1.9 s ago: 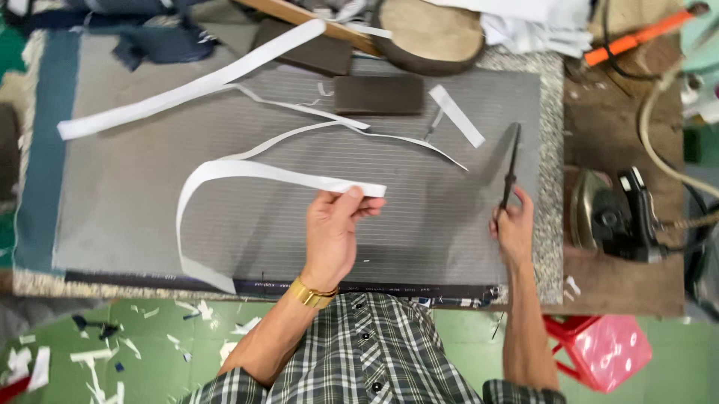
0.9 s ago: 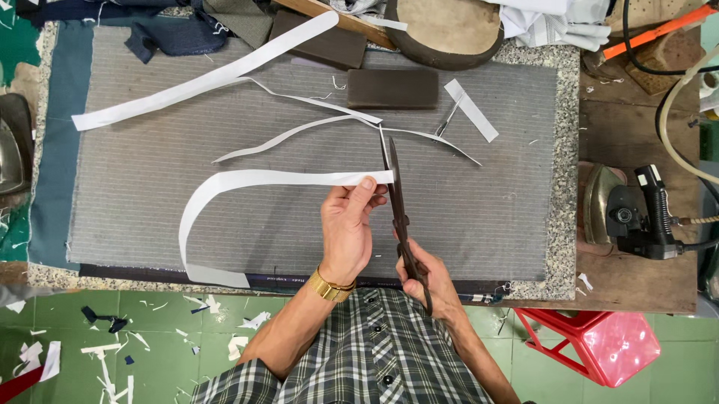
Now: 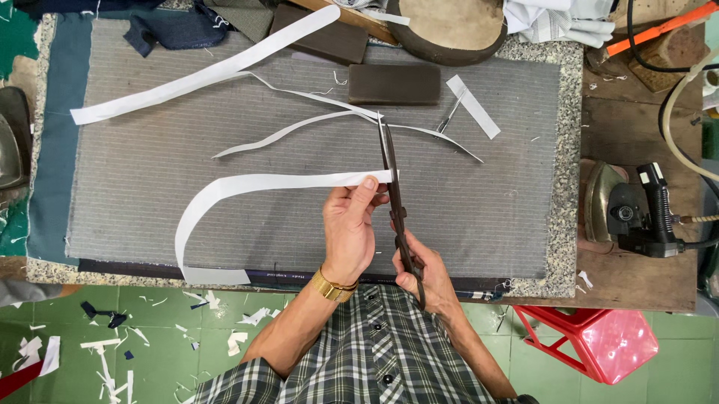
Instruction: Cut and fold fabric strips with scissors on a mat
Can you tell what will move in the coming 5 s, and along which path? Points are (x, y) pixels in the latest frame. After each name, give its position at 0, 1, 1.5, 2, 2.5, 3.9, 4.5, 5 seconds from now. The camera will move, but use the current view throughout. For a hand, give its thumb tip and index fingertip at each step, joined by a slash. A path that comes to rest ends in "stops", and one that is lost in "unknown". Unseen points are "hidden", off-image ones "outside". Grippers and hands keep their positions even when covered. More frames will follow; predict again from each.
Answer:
long white fabric strip: (236, 184) (238, 176) (236, 177) (236, 174) (240, 173) (242, 150) (245, 143) (247, 134)

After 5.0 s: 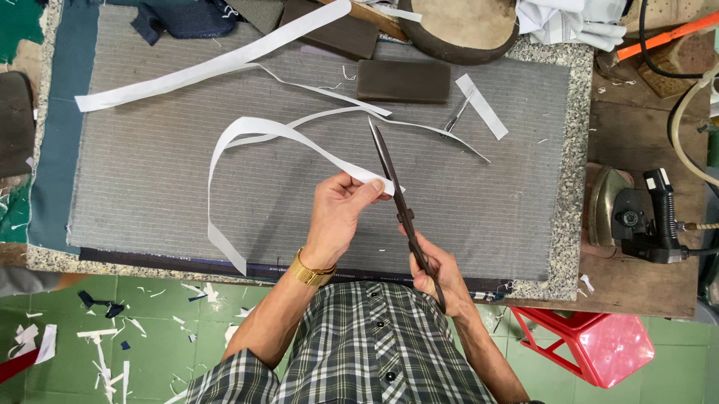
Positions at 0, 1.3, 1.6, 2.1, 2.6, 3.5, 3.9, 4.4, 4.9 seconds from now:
large dark tailor's scissors: (404, 215) (401, 221) (401, 221) (404, 222) (405, 222) (407, 218) (492, 190) (528, 167) (530, 172)
long white fabric strip: (256, 126) (267, 93) (269, 88) (273, 79) (274, 68) (281, 60) (316, 114) (298, 127) (293, 136)
left hand: (387, 183)/(381, 186) (382, 186)/(376, 189) (381, 187)/(376, 190) (382, 190)/(377, 190) (386, 190)/(379, 193) (384, 188)/(375, 193) (375, 218)/(375, 213) (380, 193)/(374, 194) (341, 172)/(346, 166)
right hand: (412, 279)/(402, 228) (411, 282)/(404, 235) (412, 281)/(405, 235) (412, 282)/(407, 236) (411, 282)/(408, 235) (412, 273)/(414, 236) (469, 219)/(480, 211) (510, 204)/(524, 198) (391, 192)/(392, 172)

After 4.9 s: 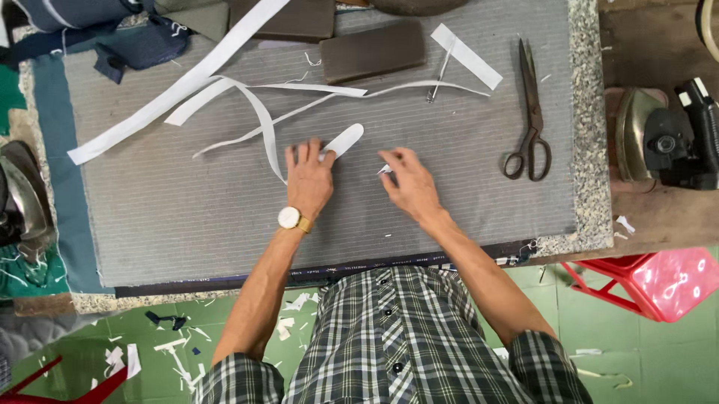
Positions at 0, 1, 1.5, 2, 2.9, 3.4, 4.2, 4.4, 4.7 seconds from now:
large dark tailor's scissors: (534, 121) (534, 121) (532, 120) (533, 126) (415, 225) (414, 217) stops
long white fabric strip: (270, 140) (243, 144) (242, 142) (248, 118) (251, 121) stops
left hand: (327, 165)/(331, 158) (375, 205)/(368, 177) (366, 209)/(363, 183) (351, 205)/(351, 186) stops
right hand: (383, 176)/(379, 154) (413, 208)/(409, 192) (509, 166)/(515, 151) (525, 169)/(538, 149) (444, 254)/(435, 245) (438, 246)/(432, 233) (430, 251)/(428, 233) stops

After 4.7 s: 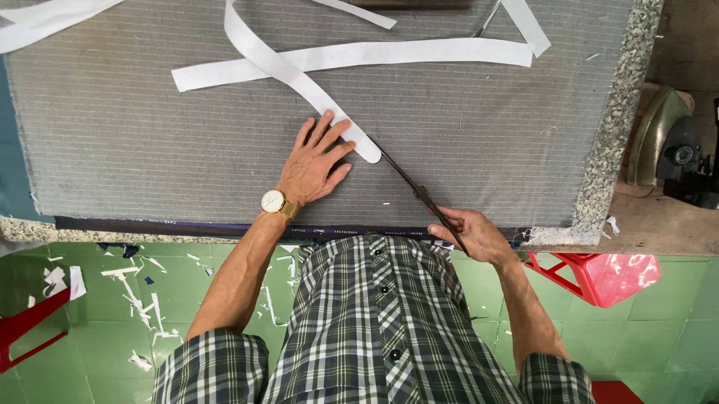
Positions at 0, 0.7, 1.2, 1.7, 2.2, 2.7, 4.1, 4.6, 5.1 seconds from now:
large dark tailor's scissors: (420, 193) (419, 193) (465, 179) (571, 134) (561, 128) (570, 137) stops
long white fabric strip: (244, 42) (243, 40) (228, 64) (239, 93) (236, 90) (237, 82) (313, 158) (312, 168) (319, 169)
left hand: (351, 165)/(354, 145) (351, 166)/(354, 145) (355, 170)/(356, 147) (362, 188)/(353, 151) (362, 189)/(350, 151) (354, 161)/(349, 149) (400, 163)/(401, 156) (402, 166)/(403, 157) (405, 160)/(407, 151)
right hand: (428, 229)/(429, 207) (429, 228)/(428, 209) (455, 217)/(464, 199) (540, 166)/(549, 164) (521, 163)/(542, 160) (385, 208)/(385, 191) (403, 180)/(405, 163) (406, 175)/(407, 163) (465, 157)/(478, 141)

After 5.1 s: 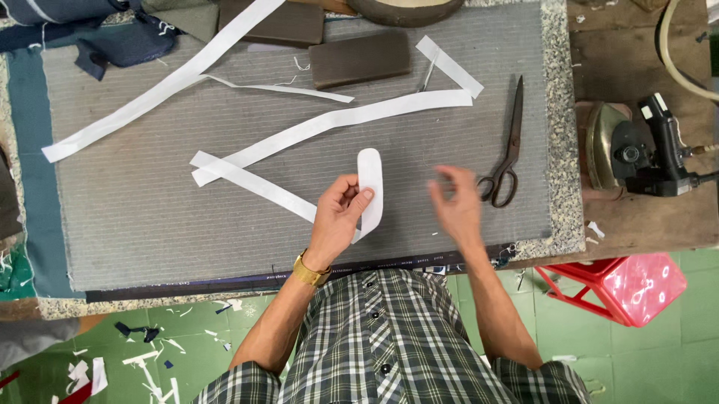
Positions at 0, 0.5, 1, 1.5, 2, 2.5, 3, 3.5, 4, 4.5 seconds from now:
large dark tailor's scissors: (512, 151) (511, 152) (485, 164) (385, 216) (384, 219) (383, 219) (383, 221) (382, 221) (384, 219) (454, 174)
long white fabric strip: (301, 208) (134, 204) (365, 230) (372, 239) (370, 241) (370, 241) (370, 241) (371, 239) (372, 238) (356, 235)
left hand: (371, 190)/(372, 183) (236, 156)/(183, 141) (365, 182)/(359, 156) (358, 181)/(348, 148) (351, 176)/(336, 143) (349, 177)/(334, 146) (350, 179)/(338, 150) (350, 180)/(337, 150) (350, 180)/(337, 151) (344, 180)/(312, 142)
right hand: (430, 184)/(438, 169) (490, 184)/(499, 167) (461, 206)/(466, 182) (402, 265)/(384, 264) (392, 271)/(387, 251) (389, 270)/(387, 235) (389, 269)/(387, 229) (389, 267)/(387, 227) (391, 262)/(390, 230) (434, 209)/(440, 194)

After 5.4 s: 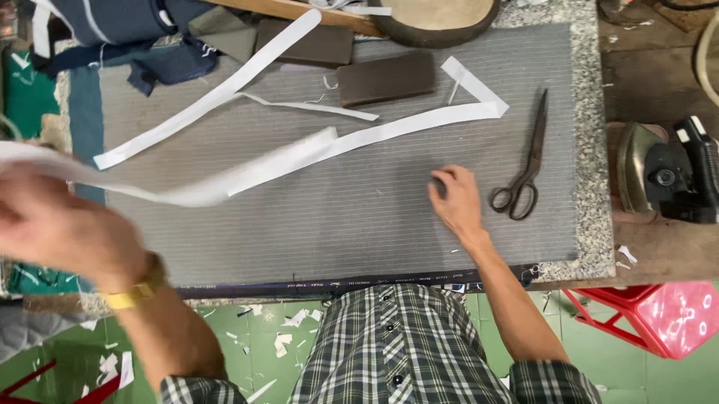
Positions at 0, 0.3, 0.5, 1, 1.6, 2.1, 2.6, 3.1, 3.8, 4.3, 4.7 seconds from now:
long white fabric strip: (157, 196) (189, 146) (212, 107) (207, 227) stops
long white fabric strip: (354, 140) (354, 140) (363, 136) (358, 152) (385, 164) (319, 152) (278, 202) (299, 211) (292, 211) stops
right hand: (434, 184)/(436, 172) (450, 139)/(448, 119) (465, 130)/(463, 105) (483, 154)/(473, 143) (521, 182)/(519, 164) (420, 209)/(417, 199) (421, 237)/(425, 205) (428, 236)/(435, 220) (428, 237)/(438, 200) (423, 226)/(416, 208) (423, 220)/(416, 209)

